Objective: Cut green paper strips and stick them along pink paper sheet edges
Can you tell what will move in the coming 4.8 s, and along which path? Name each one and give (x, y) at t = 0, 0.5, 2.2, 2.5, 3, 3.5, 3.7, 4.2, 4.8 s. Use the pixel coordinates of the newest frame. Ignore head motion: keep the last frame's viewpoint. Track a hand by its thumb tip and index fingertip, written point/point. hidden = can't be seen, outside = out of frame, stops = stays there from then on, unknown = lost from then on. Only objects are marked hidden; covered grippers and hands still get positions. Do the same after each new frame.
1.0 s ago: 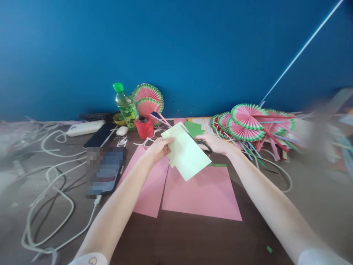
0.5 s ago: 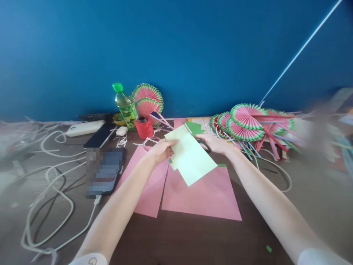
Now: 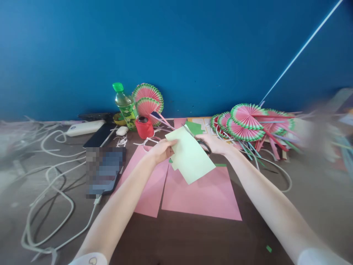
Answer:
light green paper sheet: (190, 155) (190, 155) (168, 135) (170, 134) (173, 131) (170, 126) (172, 125) (165, 123) (168, 119)
black-handled scissors: (197, 140) (197, 139) (207, 141) (196, 153) (192, 152) (191, 144) (190, 141) (189, 139) (187, 136)
left hand: (178, 142)/(181, 139) (178, 142)/(181, 140) (155, 129)/(159, 128) unknown
right hand: (199, 148)/(194, 148) (199, 146)/(195, 147) (204, 149)/(209, 153) (196, 163)/(200, 165) (193, 162)/(196, 163) (190, 153)/(195, 157) (188, 150)/(193, 154) (185, 144)/(188, 151) (182, 142)/(186, 147)

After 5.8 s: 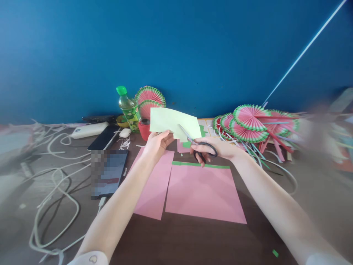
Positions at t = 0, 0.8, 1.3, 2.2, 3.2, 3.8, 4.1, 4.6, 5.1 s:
light green paper sheet: (174, 123) (184, 128) (184, 129) (183, 130) (180, 139) (176, 143) (175, 142) (180, 146) (180, 146)
black-handled scissors: (192, 141) (198, 151) (198, 151) (199, 150) (203, 151) (202, 150) (203, 150) (202, 148) (204, 146)
short light green paper strip: hidden hidden hidden hidden hidden hidden (186, 149) (180, 139) (180, 138)
left hand: (170, 131)/(169, 130) (172, 136)/(170, 139) (173, 136)/(170, 138) (173, 136)/(170, 137) (172, 141)/(170, 140) (167, 140)/(164, 137) (166, 139)/(164, 137) (182, 143)/(177, 135) (181, 144)/(174, 135)
right hand: (191, 147)/(192, 155) (198, 160)/(198, 162) (198, 161)/(202, 162) (201, 163)/(204, 160) (204, 162)/(206, 160) (203, 162)/(203, 160) (203, 161)/(205, 159) (202, 158)/(205, 158) (203, 157)/(206, 157)

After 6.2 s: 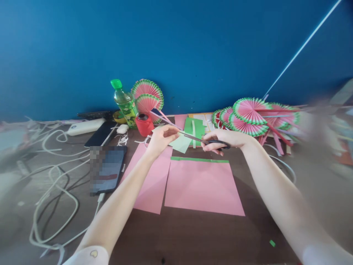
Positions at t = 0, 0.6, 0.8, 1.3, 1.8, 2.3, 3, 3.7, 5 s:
black-handled scissors: (203, 141) (203, 141) (202, 141) (202, 141) (202, 140) (206, 140) (216, 139) hidden (222, 147)
long light green paper strip: (194, 132) (194, 132) (194, 132) (194, 132) (194, 132) (194, 132) (194, 132) (197, 131) (209, 179)
short light green paper strip: (179, 132) (180, 133) (180, 133) (181, 134) (180, 135) (175, 134) (160, 157) (188, 170) (179, 170)
left hand: (181, 136)/(179, 132) (183, 137)/(182, 134) (183, 138)/(182, 133) (183, 137)/(181, 133) (182, 135)/(181, 132) (178, 138)/(176, 133) (160, 157)/(161, 157) (184, 192)/(191, 172) (179, 184)/(182, 172)
right hand: (203, 150)/(206, 151) (203, 152)/(206, 152) (203, 152)/(206, 152) (202, 151)/(205, 152) (202, 152)/(206, 152) (206, 151)/(209, 151) (221, 141)/(218, 131) (201, 135)/(198, 139) (200, 176)/(208, 168)

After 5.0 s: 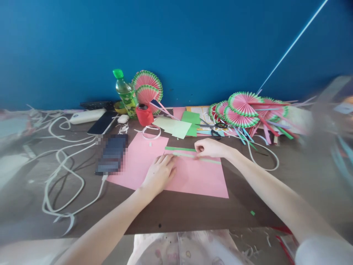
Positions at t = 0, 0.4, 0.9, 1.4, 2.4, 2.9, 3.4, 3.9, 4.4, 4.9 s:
left hand: (174, 167)/(177, 157) (168, 162)/(172, 157) (174, 169)/(173, 155) (178, 173)/(177, 157) (173, 167)/(175, 155) (174, 166)/(177, 154) (179, 172)/(181, 155) (178, 171)/(180, 156) (176, 167)/(179, 160) (168, 158)/(173, 156)
right hand: (193, 160)/(201, 154) (196, 159)/(202, 153) (198, 159)/(203, 154) (199, 157)/(205, 152) (198, 155)/(205, 151) (199, 154)/(204, 150) (196, 153)/(204, 149) (195, 153)/(203, 149) (193, 152)/(202, 149) (192, 152)/(203, 148)

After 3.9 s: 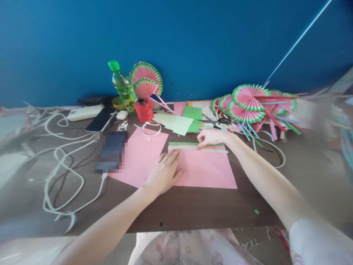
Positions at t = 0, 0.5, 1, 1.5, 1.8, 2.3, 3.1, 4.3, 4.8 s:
short light green paper strip: (175, 148) (173, 149) (173, 148) (172, 150) (165, 150) (154, 151) stops
left hand: (180, 169)/(181, 153) (177, 165)/(180, 157) (169, 156)/(174, 153) (169, 155)/(171, 156) (161, 151)/(166, 153) (147, 149)/(149, 149) (148, 141)/(149, 142) (171, 145)/(175, 149) (174, 143)/(178, 145)

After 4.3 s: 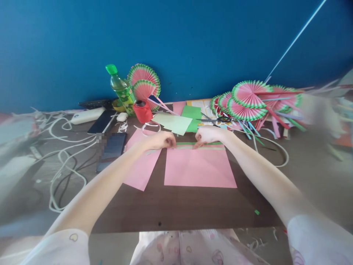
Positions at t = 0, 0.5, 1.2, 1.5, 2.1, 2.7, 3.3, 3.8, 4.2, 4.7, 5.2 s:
black-handled scissors: (213, 121) (213, 121) (213, 121) (213, 121) (213, 121) (213, 121) (213, 121) (213, 121) (213, 123) (212, 122) (208, 113)
short light green paper strip: (151, 152) (151, 152) (151, 152) (151, 152) (151, 152) (151, 152) (153, 150) (159, 131) (176, 124) (177, 124) (174, 119)
left hand: (169, 146)/(174, 149) (172, 143)/(177, 145) (169, 147)/(170, 147) (171, 145)/(172, 146) (169, 145)/(171, 148) (153, 141)/(155, 144) (153, 152)/(152, 151) (161, 139)/(158, 138) (176, 125)/(174, 121) (175, 127)/(178, 123) (173, 123)/(176, 118)
right hand: (193, 150)/(202, 145) (193, 150)/(202, 146) (194, 150)/(202, 145) (193, 149)/(202, 145) (193, 149)/(203, 145) (193, 149)/(202, 145) (193, 149)/(204, 145) (199, 136)/(201, 138) (217, 123)/(217, 119) (220, 122)/(214, 121) (218, 112)/(212, 113)

